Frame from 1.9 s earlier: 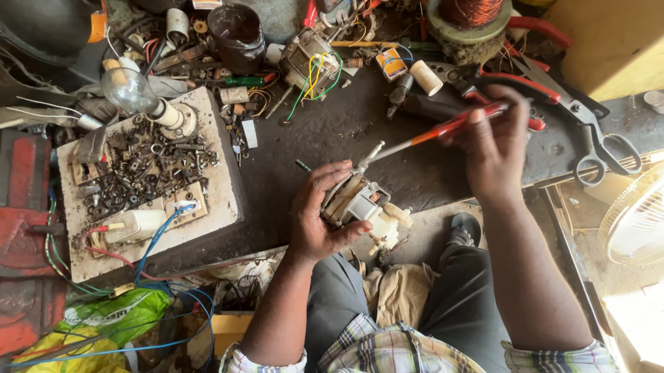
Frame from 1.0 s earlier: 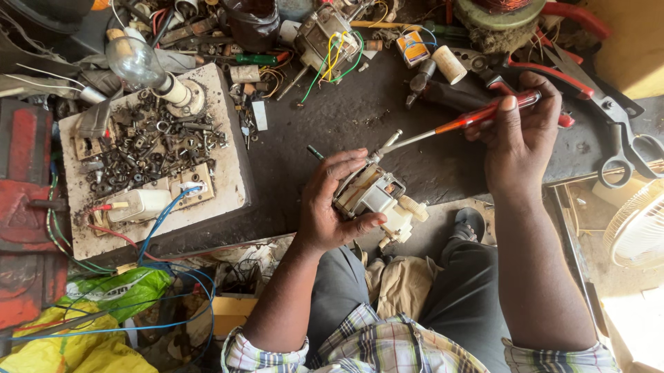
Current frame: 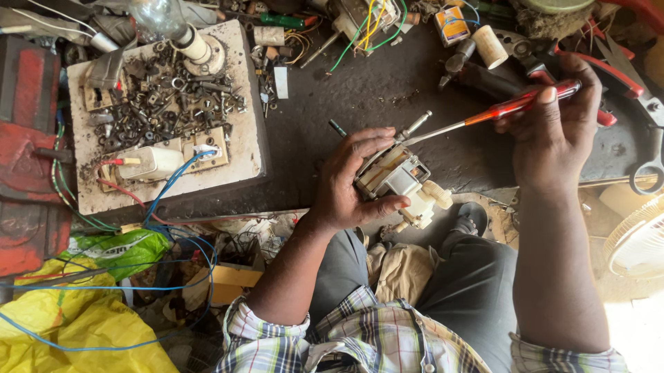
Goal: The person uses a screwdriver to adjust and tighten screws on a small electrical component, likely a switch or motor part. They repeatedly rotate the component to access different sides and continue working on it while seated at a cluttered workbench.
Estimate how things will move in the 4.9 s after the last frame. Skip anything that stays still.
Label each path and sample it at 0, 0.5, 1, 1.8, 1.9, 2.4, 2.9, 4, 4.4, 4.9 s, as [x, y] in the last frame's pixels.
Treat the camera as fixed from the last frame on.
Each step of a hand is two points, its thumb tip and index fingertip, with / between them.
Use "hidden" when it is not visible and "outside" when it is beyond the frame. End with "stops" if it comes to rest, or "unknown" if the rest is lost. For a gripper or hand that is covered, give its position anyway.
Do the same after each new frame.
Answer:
red-handled screwdriver: [491, 113] [492, 112] [492, 113] [488, 121] [489, 123] [492, 129] [492, 134] [451, 296] [469, 290] [508, 191]
fan motor with white plastic gearbox: [397, 178] [397, 178] [397, 177] [387, 188] [385, 189] [382, 196] [376, 212] [382, 214] [381, 218] [384, 212]
right hand: [552, 92]/[568, 68] [552, 89]/[566, 67] [552, 94]/[569, 68] [540, 109]/[553, 87] [541, 113]/[552, 92] [540, 122]/[551, 100] [546, 139]/[559, 120] [465, 345]/[467, 335] [484, 336]/[485, 326] [509, 223]/[523, 219]

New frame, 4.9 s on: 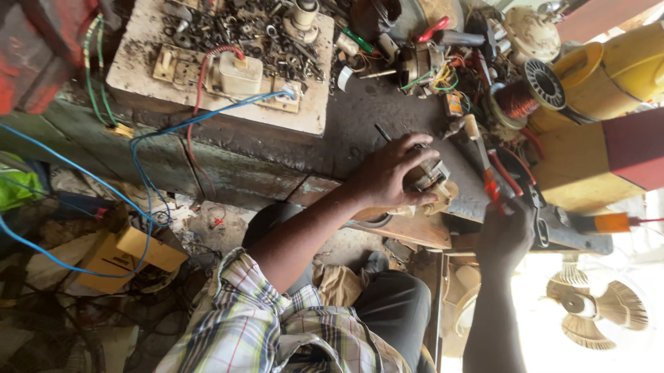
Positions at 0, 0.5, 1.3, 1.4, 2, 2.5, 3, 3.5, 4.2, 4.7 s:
red-handled screwdriver: [491, 184] [482, 131] [479, 129] [476, 125] [494, 117] [499, 133] [504, 150] [509, 167] stops
fan motor with white plastic gearbox: [427, 176] [430, 175] [432, 162] [430, 163] [432, 172] [425, 183] [440, 183] [416, 167] [424, 170] [403, 172]
fan motor with green and yellow wires: [421, 66] [421, 66] [421, 66] [421, 66] [421, 66] [421, 66] [421, 66] [435, 61] [441, 81] [478, 148]
left hand: [433, 202]/[436, 152] [438, 196]/[437, 147] [433, 199]/[434, 142] [433, 199]/[433, 143] [432, 196]/[435, 140] [422, 198]/[424, 151] [433, 200]/[435, 156] [398, 148]/[409, 134] [425, 192]/[423, 138] [390, 198]/[404, 145]
right hand: [494, 203]/[504, 200] [488, 146]/[493, 140] [482, 144]/[495, 132] [480, 142]/[495, 129] [477, 140]/[496, 122] [481, 132]/[503, 111] [463, 92]/[462, 30] [421, 90]/[437, 44] [422, 97]/[459, 57] [457, 166]/[487, 126]

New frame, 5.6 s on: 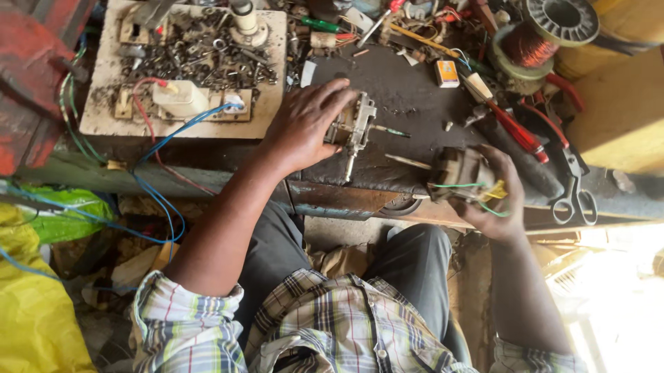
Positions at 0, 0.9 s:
fan motor with green and yellow wires: [463, 176] [441, 144]
left hand: [335, 152]/[350, 90] [344, 162]/[351, 107]
right hand: [457, 197]/[485, 147] [442, 181]/[471, 131]

